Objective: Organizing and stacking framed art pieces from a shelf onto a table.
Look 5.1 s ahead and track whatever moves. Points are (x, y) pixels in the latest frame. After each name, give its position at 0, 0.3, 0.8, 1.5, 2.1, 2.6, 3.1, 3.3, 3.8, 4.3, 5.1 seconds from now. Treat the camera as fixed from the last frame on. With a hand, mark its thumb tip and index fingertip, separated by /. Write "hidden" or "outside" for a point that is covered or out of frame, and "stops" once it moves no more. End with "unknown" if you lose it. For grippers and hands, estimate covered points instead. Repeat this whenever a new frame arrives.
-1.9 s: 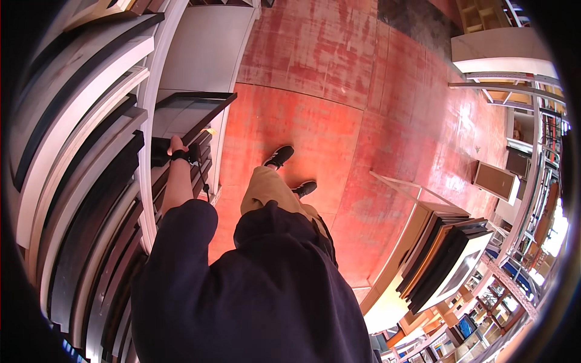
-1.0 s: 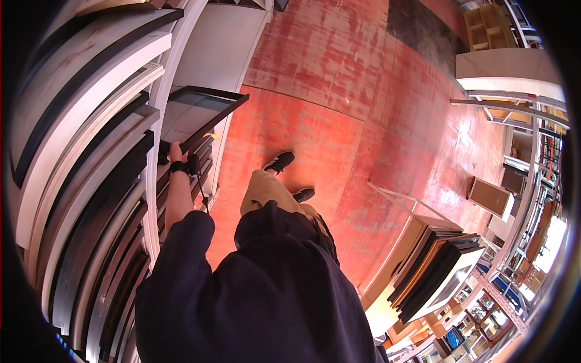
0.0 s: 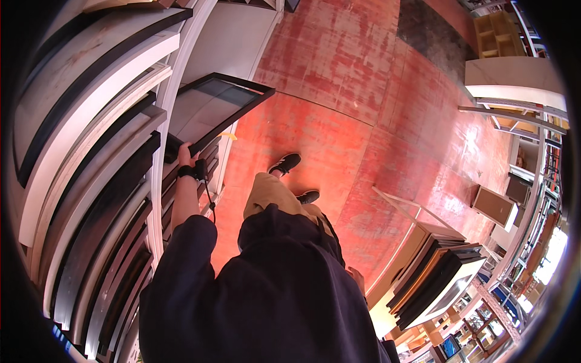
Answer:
black-framed blue and white picture: (212, 107) (212, 109) (200, 121) (216, 114) (298, 100) (461, 190) (470, 278) (459, 294) (444, 294) (448, 292) (440, 273)
left hand: (189, 141)/(191, 144) (188, 143)/(191, 146) (185, 166)/(185, 167) (201, 165)/(201, 162) (255, 173)/(255, 163) (353, 216)/(360, 207) (428, 248)/(435, 247) (446, 265)/(448, 265) (450, 260)/(451, 260) (466, 249)/(463, 247) (473, 232)/(467, 229)
right hand: (353, 267)/(348, 266) (348, 233)/(342, 236) (238, 124)/(236, 133) (234, 129)/(240, 131) (310, 136)/(314, 143) (431, 223)/(427, 224) (444, 287)/(438, 287) (435, 298)/(428, 298) (426, 294)/(417, 293) (432, 292)/(427, 285) (402, 326)/(399, 326)

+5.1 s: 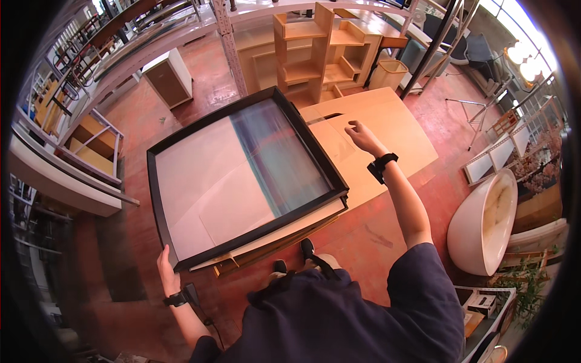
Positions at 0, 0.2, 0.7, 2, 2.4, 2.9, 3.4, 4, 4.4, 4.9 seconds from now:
right hand: (347, 128)/(351, 122) (334, 127)/(338, 120) (336, 136)/(338, 129) (348, 149)/(341, 146) (342, 149)/(333, 149) (337, 151)/(327, 154) (342, 148)/(339, 140) (346, 150)/(339, 143) (342, 150)/(333, 147) (339, 149)/(334, 140)

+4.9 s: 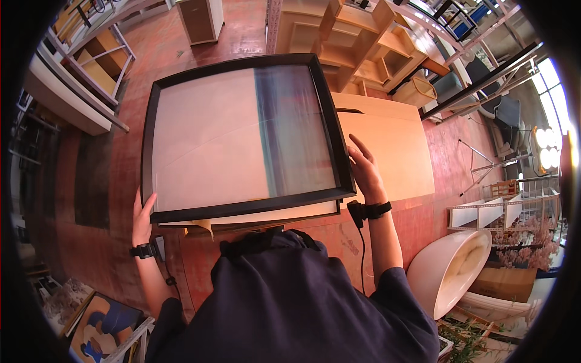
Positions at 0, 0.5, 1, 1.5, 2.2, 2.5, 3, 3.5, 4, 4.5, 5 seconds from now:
black-framed blue and white picture: (242, 138) (243, 124) (228, 111) (210, 103) (226, 84) (279, 70) (284, 68) (280, 62) (278, 75) (260, 77) (282, 46)
left hand: (153, 195)/(149, 181) (149, 193)/(151, 182) (151, 195)/(153, 182) (149, 208)/(156, 180) (183, 217)/(181, 165) (221, 212)/(222, 160) (274, 227)/(230, 163) (287, 206)/(260, 164) (288, 205)/(256, 164) (291, 211)/(255, 162) (280, 201)/(258, 161)
right hand: (352, 150)/(350, 138) (352, 149)/(358, 109) (358, 122)/(364, 67) (362, 66)/(353, 13) (525, 51)/outside unknown

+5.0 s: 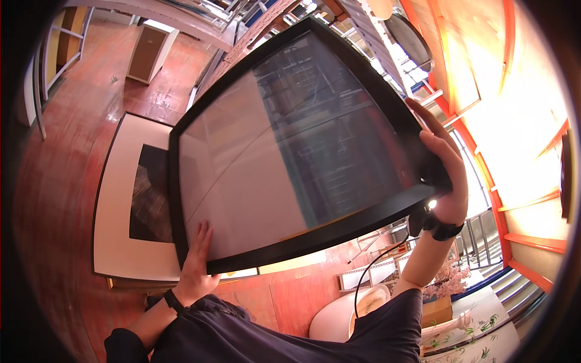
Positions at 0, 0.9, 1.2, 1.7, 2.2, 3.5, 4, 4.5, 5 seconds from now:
black-framed blue and white picture: (286, 150) (342, 156) (331, 159) (289, 142) (152, 92) (142, 105) (144, 98) (151, 104) (228, 145)
left hand: (220, 265)/(210, 228) (287, 266)/(285, 199) (330, 205)/(443, 80) unknown
right hand: (435, 136)/(417, 103) (419, 99)/(378, 73) (391, 43)/(333, 26) (285, 13)/(271, 9) outside/(237, 2) outside/(237, 5) outside/(237, 7) outside/(262, 5) (251, 28)/outside

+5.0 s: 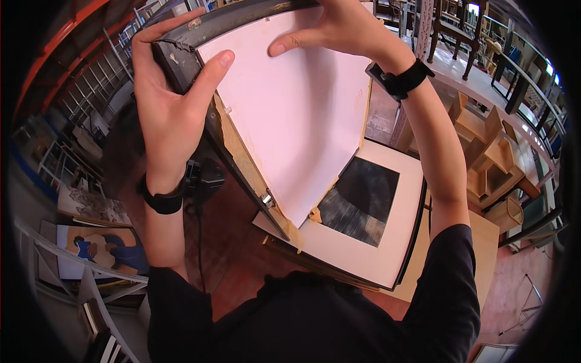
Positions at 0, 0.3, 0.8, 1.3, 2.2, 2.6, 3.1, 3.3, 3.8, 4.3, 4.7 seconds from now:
black-framed blue and white picture: (286, 113) (278, 118) (278, 111) (280, 111) (283, 116) (283, 114) (291, 108) (291, 109) (289, 109) (300, 105) (295, 108)
left hand: (230, 52)/(190, 15) (224, 54)/(181, 12) (246, 161)/(208, 120) (243, 149)/(194, 133) (236, 170)/(239, 172) (239, 157)/(248, 147) (249, 186)/(249, 173) (241, 193)/(237, 179) (228, 174)/(238, 157) (223, 184)/(234, 166) (237, 179)/(245, 164)

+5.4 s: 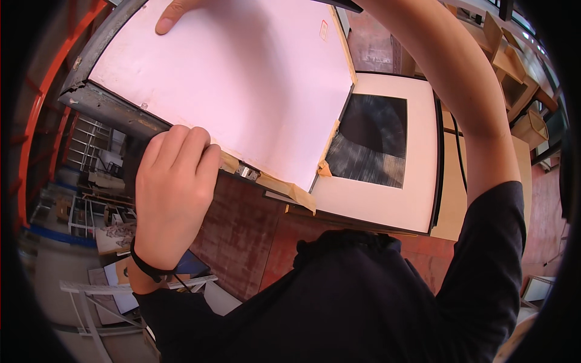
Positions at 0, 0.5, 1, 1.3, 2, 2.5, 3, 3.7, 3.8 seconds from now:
black-framed blue and white picture: (231, 77) (237, 79) (237, 78) (242, 73) (226, 67) (222, 66) (228, 70) (221, 86) (223, 81)
left hand: (208, 167)/(208, 151) (207, 164)/(206, 155) (198, 161)/(214, 124) (187, 155)/(201, 100) (201, 133)/(157, 111) (174, 122)/(148, 109) (166, 110)/(128, 101) (174, 115)/(138, 101) (174, 111)/(136, 96)
right hand: (172, 21)/outside (173, 21)/outside (174, 22)/outside (182, 15)/outside (178, 29)/outside (177, 29)/outside (178, 24)/outside (285, 165)/(288, 151) (289, 184)/(293, 169)

